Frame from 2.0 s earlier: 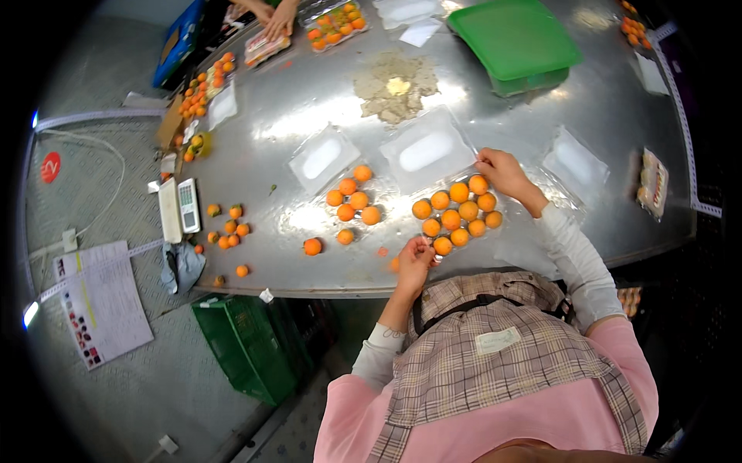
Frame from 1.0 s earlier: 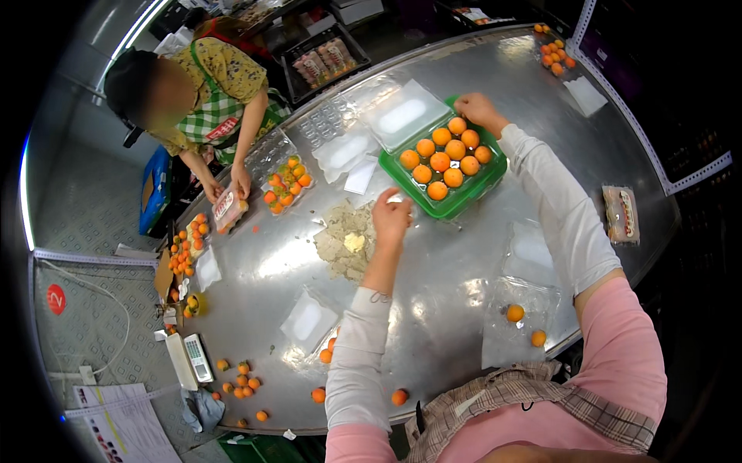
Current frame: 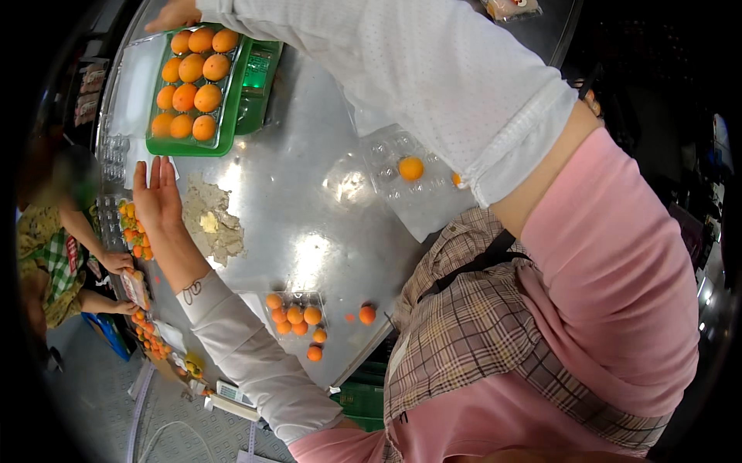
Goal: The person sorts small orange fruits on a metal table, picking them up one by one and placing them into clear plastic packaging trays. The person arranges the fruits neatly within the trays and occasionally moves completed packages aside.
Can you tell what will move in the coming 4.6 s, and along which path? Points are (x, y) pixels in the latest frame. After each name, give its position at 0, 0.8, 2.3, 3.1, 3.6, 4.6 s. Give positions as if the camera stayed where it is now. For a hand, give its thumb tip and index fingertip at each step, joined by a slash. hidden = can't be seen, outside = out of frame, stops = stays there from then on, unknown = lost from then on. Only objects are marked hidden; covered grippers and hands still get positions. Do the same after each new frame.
clear clamshell pack of orange fruits: (192, 86) (197, 89) (326, 244) (318, 232) (377, 254) (396, 441)
left hand: (141, 168)/(144, 163) (192, 144)/(172, 148) (328, 269)/(305, 267) (338, 237)/(343, 237) (372, 251)/(361, 248) (402, 434)/(403, 436)
right hand: (136, 41)/(149, 28) (223, 25)/(226, 30) (342, 198)/(350, 195) (347, 201)/(351, 204) (384, 212)/(383, 214) (336, 403)/(331, 403)

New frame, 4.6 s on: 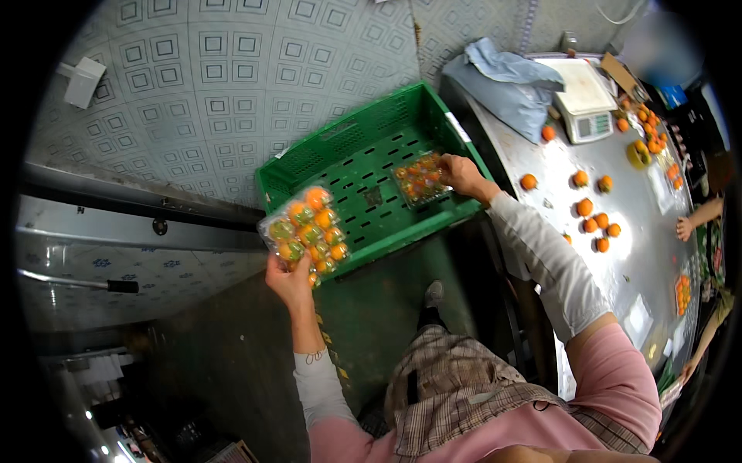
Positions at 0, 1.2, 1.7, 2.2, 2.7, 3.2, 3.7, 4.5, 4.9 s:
clear clamshell pack of orange fruits: (306, 234) (437, 179) (436, 185) (436, 185) (436, 185) (436, 185) hidden hidden hidden
clear clamshell pack of orange fruits: (422, 181) (433, 207) (443, 203) (443, 203) (443, 203) hidden hidden hidden hidden
left hand: (305, 249)/(290, 240) (435, 194)/(436, 178) (415, 171)/(421, 178) (433, 183)/(433, 180) (518, 224)/(524, 210) (560, 371)/(561, 365) (565, 360)/(561, 356) stops
right hand: (438, 177)/(441, 166) (449, 205)/(442, 198) (487, 192)/(483, 186) (505, 316)/(505, 309) (498, 384)/(491, 380) (559, 432)/(556, 431) (558, 436)/(555, 440) (546, 434)/(544, 438) (535, 430)/(535, 432)

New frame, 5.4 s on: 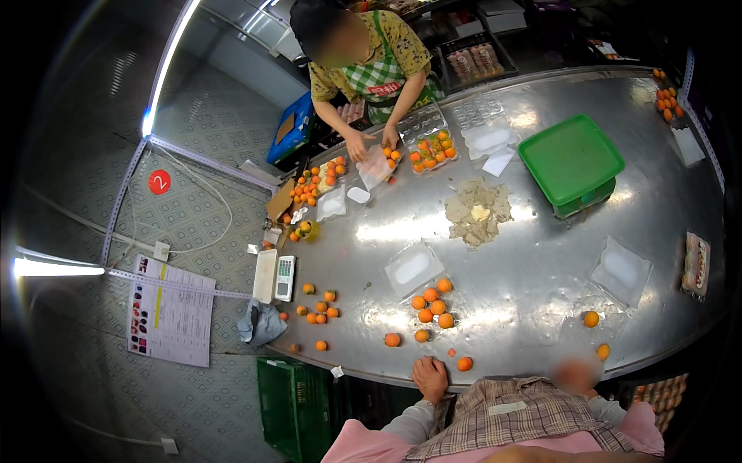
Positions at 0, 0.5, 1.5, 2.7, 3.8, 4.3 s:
left hand: (435, 360)/(431, 362) (435, 361)/(432, 362) (444, 353)/(435, 351) (450, 365)/(439, 363) (440, 362)/(438, 363) (447, 364)/(440, 359)
right hand: (557, 375)/(561, 374) (556, 374)/(560, 373) (555, 354)/(560, 359) (564, 374)/(568, 377) stops

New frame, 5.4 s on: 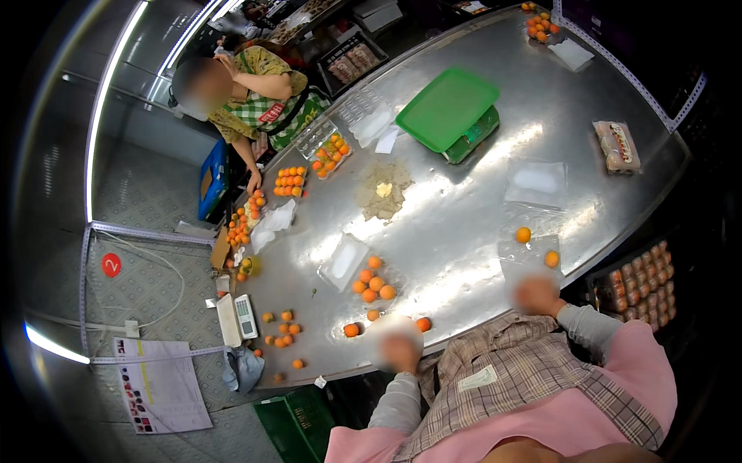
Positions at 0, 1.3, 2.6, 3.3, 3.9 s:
open clear clamshell tray: (533, 220) (533, 220) (530, 217) (508, 244) (508, 246)
small yellow-orange fruit: (523, 235) (523, 235) (523, 236) (493, 248) (493, 245)
small yellow-orange fruit: (552, 258) (552, 258) hidden (500, 286) (497, 287)
left hand: (405, 335)/(395, 330) (395, 334)/(393, 339) (439, 318)/(429, 309) (448, 312)/(431, 296) (470, 255)/(464, 235)
right hand: (518, 297)/(523, 296) (519, 295)/(526, 297) (526, 252)/(523, 229) (504, 266)/(503, 242) (500, 254)/(492, 235)

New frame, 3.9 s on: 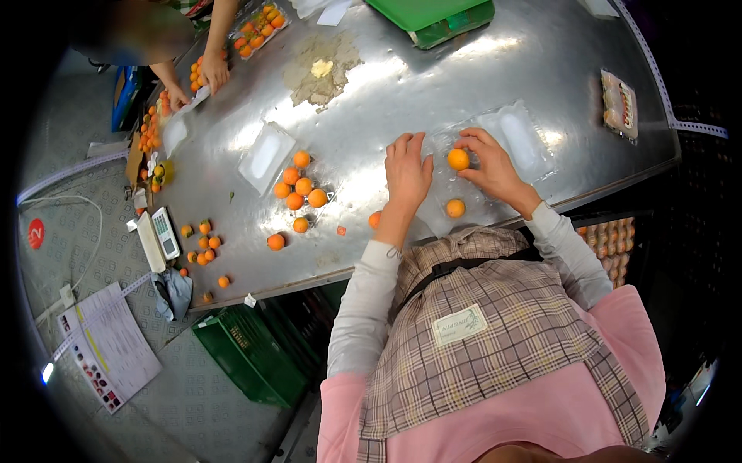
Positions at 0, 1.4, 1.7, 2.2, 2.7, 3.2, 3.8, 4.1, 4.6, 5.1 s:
open clear clamshell tray: (475, 162) (458, 155) stops
small yellow-orange fruit: (458, 159) (432, 195) (420, 198) (421, 204) (432, 206) (442, 231) (442, 222) (443, 214) (447, 154) (451, 156)
small yellow-orange fruit: (454, 208) (482, 212) (482, 209) (495, 200) (485, 203) (469, 215) (466, 206) (491, 180) (479, 162) (473, 158)
left hand: (426, 162)/(422, 137) (442, 209)/(429, 179) (433, 212)/(417, 183) (432, 216)/(419, 190) (444, 221)/(431, 189) (461, 219)/(462, 202) (462, 212)/(463, 201) (450, 209)/(452, 193) (452, 168)/(449, 144) (441, 169)/(434, 146)
right hand: (464, 170)/(458, 146) (479, 204)/(475, 178) (486, 220)/(481, 196) (499, 202)/(493, 191) (480, 218)/(476, 192) (469, 229)/(463, 200) (473, 213)/(466, 194) (490, 190)/(492, 169) (478, 170)/(482, 152) (475, 166)/(476, 150)

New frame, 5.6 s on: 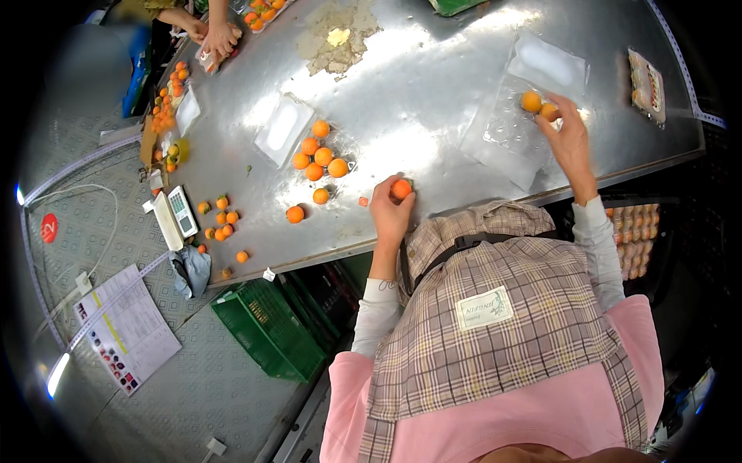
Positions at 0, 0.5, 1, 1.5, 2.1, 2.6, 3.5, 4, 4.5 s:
small red-orange fruit: (401, 189) (435, 189) (444, 198) (321, 229) (313, 234) stops
closed labelled clamshell fruit pack: hidden hidden hidden hidden hidden hidden (577, 224) (620, 227) (441, 165)
left hand: (414, 195)/(398, 175) (445, 195)/(431, 169) (457, 203)/(443, 174) (335, 223)/(316, 220) (304, 208)/(290, 210) (301, 214)/(286, 213) (350, 154)/(334, 136) (419, 160)/(406, 130) (442, 209)/(415, 156)
right hand: (541, 120)/(545, 98) (462, 190)/(452, 173) (454, 194)/(449, 184) (499, 162)/(495, 156) (573, 146)/(571, 138) (637, 209)/(635, 208) (577, 228)/(580, 216) (657, 243)/(649, 227) (457, 130)/(444, 133)

